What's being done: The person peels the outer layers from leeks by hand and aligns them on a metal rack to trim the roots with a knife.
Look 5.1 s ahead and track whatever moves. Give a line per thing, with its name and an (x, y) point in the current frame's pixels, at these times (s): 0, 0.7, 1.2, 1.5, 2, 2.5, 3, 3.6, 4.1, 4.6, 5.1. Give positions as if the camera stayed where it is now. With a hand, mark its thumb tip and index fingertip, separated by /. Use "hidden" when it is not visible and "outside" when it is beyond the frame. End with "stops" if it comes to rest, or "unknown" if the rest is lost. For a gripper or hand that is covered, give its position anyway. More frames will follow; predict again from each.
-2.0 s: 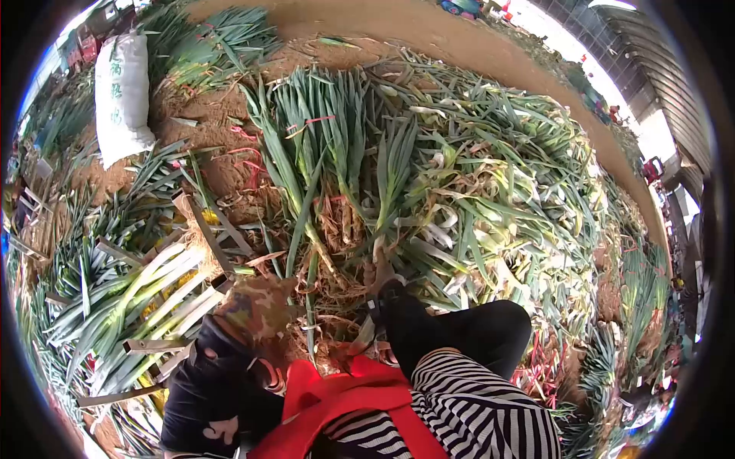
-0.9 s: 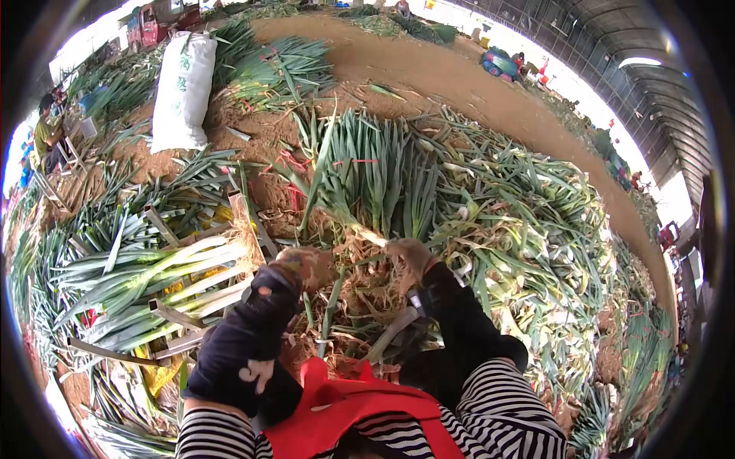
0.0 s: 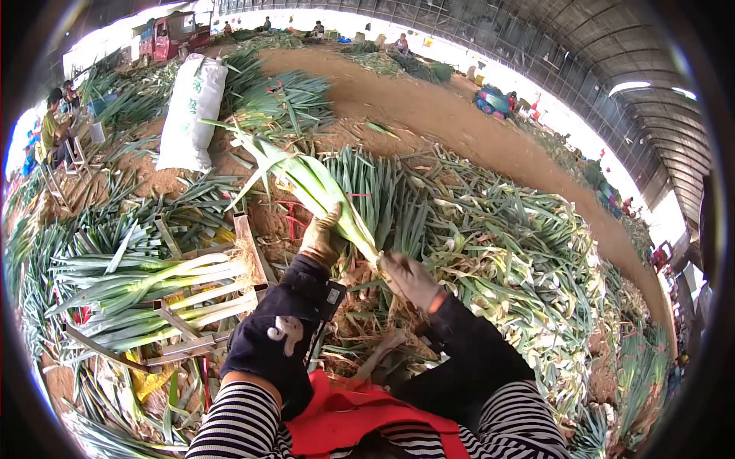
leek with pale green leaves: (342, 216) (299, 217) (320, 213) (320, 199) (340, 208) (334, 213) (312, 212) (239, 220) (293, 214) stops
left hand: (335, 205)/(337, 201) (257, 180)/(286, 180) (296, 185)/(335, 178) (306, 190)/(318, 188) (328, 203)/(343, 200) (328, 203)/(342, 204) (296, 187)/(321, 182) (212, 181)/(228, 181) (266, 182)/(276, 184) (278, 188)/(285, 191) (295, 201)/(294, 203)
right hand: (383, 266)/(381, 266) (438, 291)/(434, 285) (356, 291)/(353, 282) (358, 269)/(368, 262) (354, 235)/(355, 239) (367, 232)/(358, 242) (365, 254)/(354, 263) (468, 259)/(471, 253) (354, 281)/(366, 259) (363, 260)/(370, 256) (369, 260)/(377, 258)

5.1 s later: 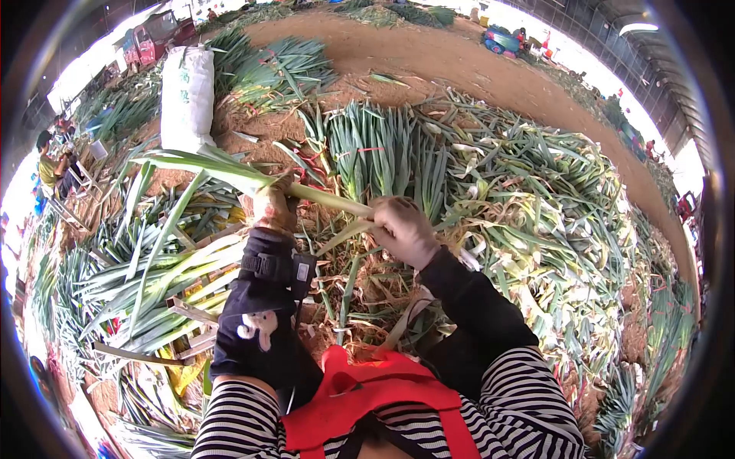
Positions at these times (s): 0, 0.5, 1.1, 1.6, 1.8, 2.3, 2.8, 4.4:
leek with pale green leaves: (281, 187) (287, 194) (253, 190) (53, 278) (67, 400) (197, 457) hidden hidden
leek with long straight leaves: (430, 197) (430, 197) (430, 197) (430, 197) (430, 197) (430, 197) (430, 197) (377, 169)
left hand: (287, 170)/(287, 173) (277, 171)/(282, 179) (232, 163)/(252, 154) (28, 254)/(34, 244) (56, 385)/(58, 383) outside (143, 396)/(138, 400) (358, 185)/(375, 172)
right hand: (375, 225)/(382, 221) (393, 227)/(396, 220) (451, 230)/(459, 209) (392, 267)/(392, 259) (372, 281)/(373, 274) (375, 293)/(376, 288) (417, 282)/(421, 275) (371, 237)/(368, 222)

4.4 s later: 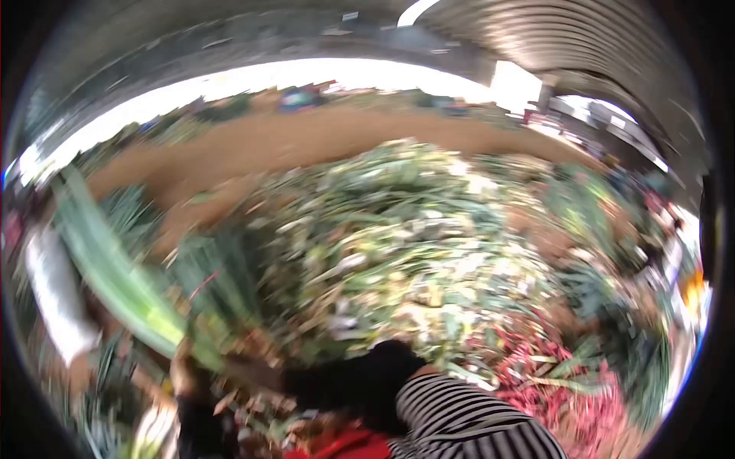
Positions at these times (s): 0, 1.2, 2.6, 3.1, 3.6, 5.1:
leek with long straight leaves: (172, 333) (123, 359) (198, 331) (177, 333) (172, 331) (108, 382)
left hand: (188, 338)/(196, 318) (104, 348)/(116, 342) (166, 335)/(175, 330) (161, 338)/(166, 334) (163, 346)/(171, 334) (84, 394)/(95, 375)
right hand: (227, 369)/(220, 357) (330, 378)/(323, 381) (203, 365)/(201, 355) (199, 357)/(201, 354) (199, 352)/(198, 355) (309, 237)/(307, 235)

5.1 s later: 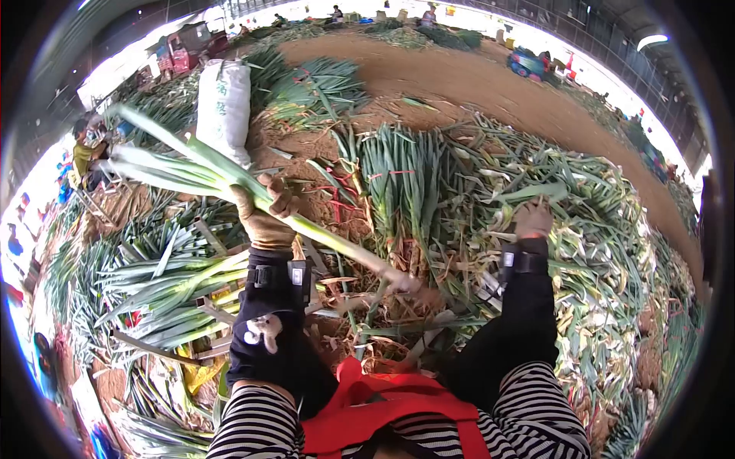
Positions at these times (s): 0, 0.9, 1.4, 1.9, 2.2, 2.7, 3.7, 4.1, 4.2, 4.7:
leek with long straight leaves: (255, 197) (330, 203) (319, 203) (344, 213) (298, 203) (275, 201) (289, 204) (243, 208) (239, 208) (252, 208)
left hand: (228, 192)/(262, 181) (334, 203)/(349, 207) (311, 201)/(340, 211) (323, 201)/(363, 203) (278, 176)/(311, 178) (279, 178)/(283, 184) (280, 177)/(289, 186) (217, 183)/(230, 177) (209, 186)/(222, 169) (219, 183)/(231, 176)
right hand: (537, 194)/(533, 192) (358, 247)/(347, 241) (354, 249)/(347, 250) (358, 292)/(342, 290) (393, 285)/(395, 266) (388, 237)/(395, 227) (404, 223)/(396, 226) (458, 234)/(464, 214) (443, 233)/(443, 211) (376, 255)/(382, 254)

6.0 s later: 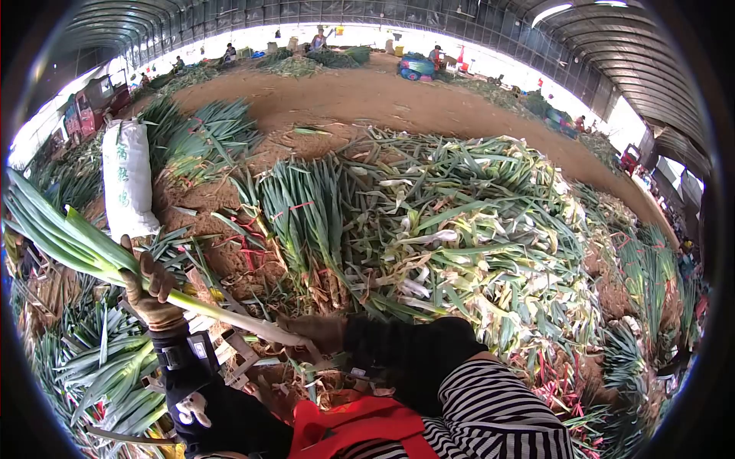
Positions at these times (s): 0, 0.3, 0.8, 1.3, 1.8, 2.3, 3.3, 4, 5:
leek with long straight leaves: (155, 289) (166, 281) (165, 284) (167, 281) (139, 304) (119, 335) hidden hidden hidden
thick leek with fanned leaves: hidden hidden hidden hidden hidden hidden (321, 248) (326, 241) (349, 260)
leek with dark green leaves: hidden hidden hidden hidden hidden hidden (323, 248) (323, 248) (346, 260)
left hand: (123, 273)/(127, 238) (141, 256)/(154, 261) (133, 264)/(141, 240) (145, 256)/(153, 242) (114, 281)/(125, 293) (95, 323)/(103, 325) (110, 441)/(103, 435) (240, 344)/(238, 337) (255, 379)/(262, 358)
right hand: (282, 329)/(277, 340) (285, 306)/(289, 300) (282, 304)/(277, 312) (291, 285)/(283, 295) (352, 276)/(359, 261) (327, 330)/(330, 329) (338, 326)/(346, 323) (324, 294)/(348, 284) (350, 300)/(345, 304)

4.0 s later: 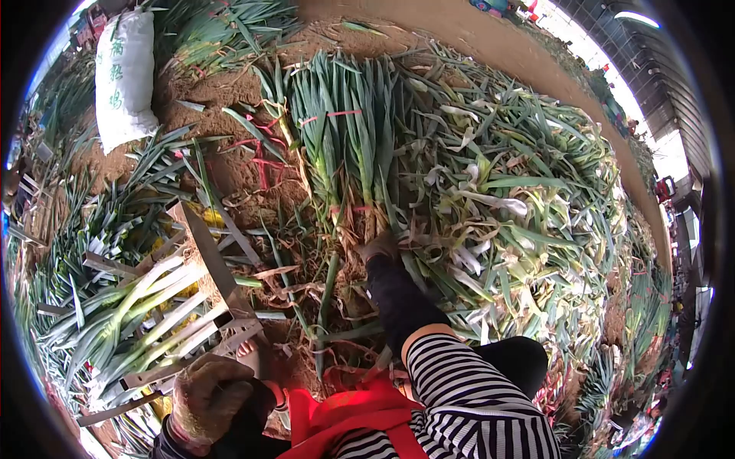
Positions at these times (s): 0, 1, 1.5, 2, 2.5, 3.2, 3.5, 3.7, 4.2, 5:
thick leek with fanned leaves: (379, 178) (411, 219) (447, 288) (449, 277) (574, 264) (370, 275) (298, 250) (216, 240) (156, 241) (222, 216)
leek with dark green leaves: (367, 178) (395, 204) (403, 244) (386, 241) (387, 245) (454, 251) stops
left hand: (247, 387)/(243, 376) (268, 418)/(279, 392) (364, 337)/(362, 317) (358, 334)/(354, 324) (383, 288)/(372, 280) (379, 283)/(378, 239) (305, 258)/(321, 222) (191, 245)/(219, 188) (148, 245)/(159, 195) (313, 227)/(250, 165)
right hand: (357, 244)/(389, 233) (391, 262)/(382, 263) (395, 320)/(377, 304) (381, 337)/(384, 325) (475, 356)/(459, 323) (399, 304)/(391, 281) (415, 239)/(386, 245) (471, 201)/(443, 221) (423, 254)/(439, 215) (343, 297)/(361, 268)

